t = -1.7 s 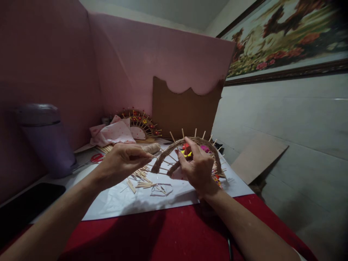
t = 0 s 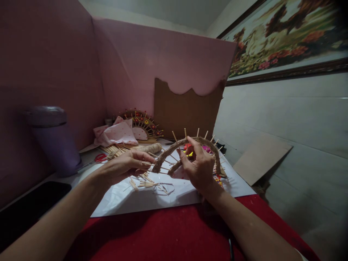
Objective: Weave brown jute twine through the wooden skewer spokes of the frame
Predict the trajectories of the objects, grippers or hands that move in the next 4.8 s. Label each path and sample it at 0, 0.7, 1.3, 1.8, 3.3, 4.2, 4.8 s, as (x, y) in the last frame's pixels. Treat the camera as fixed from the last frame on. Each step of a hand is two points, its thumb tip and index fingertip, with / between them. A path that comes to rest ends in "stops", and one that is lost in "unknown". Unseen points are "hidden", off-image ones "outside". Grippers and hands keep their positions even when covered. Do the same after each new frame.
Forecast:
left hand: (151, 167)/(156, 165) (153, 167)/(156, 165) (151, 163)/(153, 164) (150, 162)/(145, 163) (151, 162)/(148, 164) (156, 159)/(155, 163) (161, 161)/(158, 166)
right hand: (183, 151)/(188, 137) (183, 151)/(187, 137) (185, 149)/(189, 136) (185, 148)/(190, 136) (184, 148)/(189, 136) (187, 145)/(194, 133) (187, 145)/(194, 133)

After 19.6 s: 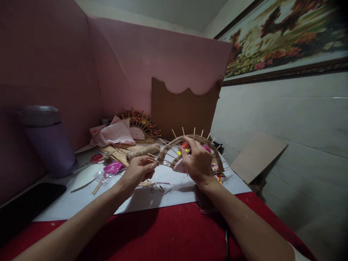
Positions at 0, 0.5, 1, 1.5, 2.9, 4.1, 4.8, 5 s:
left hand: (160, 163)/(156, 166) (162, 164)/(158, 168) (161, 164)/(158, 168) (162, 164)/(160, 168) (160, 166)/(161, 166) (160, 166)/(160, 166) (155, 163)/(151, 168) (154, 161)/(147, 168)
right hand: (182, 148)/(184, 137) (182, 148)/(183, 138) (181, 148)/(183, 138) (182, 148)/(184, 139) (167, 162)/(168, 152) (167, 163)/(171, 161) (169, 164)/(174, 161) (168, 164)/(174, 162)

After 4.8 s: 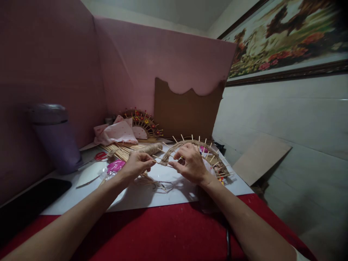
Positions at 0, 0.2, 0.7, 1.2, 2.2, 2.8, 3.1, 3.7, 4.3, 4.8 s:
left hand: (157, 162)/(154, 166) (157, 160)/(150, 167) (158, 162)/(154, 166) (156, 163)/(158, 165) (158, 168)/(157, 165) (159, 165)/(160, 160) (160, 164)/(159, 162) (157, 162)/(158, 158) (156, 156)/(154, 160) (158, 158)/(152, 164)
right hand: (171, 163)/(176, 160) (171, 163)/(176, 161) (170, 164)/(176, 162) (167, 169)/(173, 166) (167, 169)/(173, 165) (171, 159)/(178, 158) (171, 159)/(178, 159) (171, 161)/(177, 159) (167, 168)/(174, 166) (168, 168)/(173, 165)

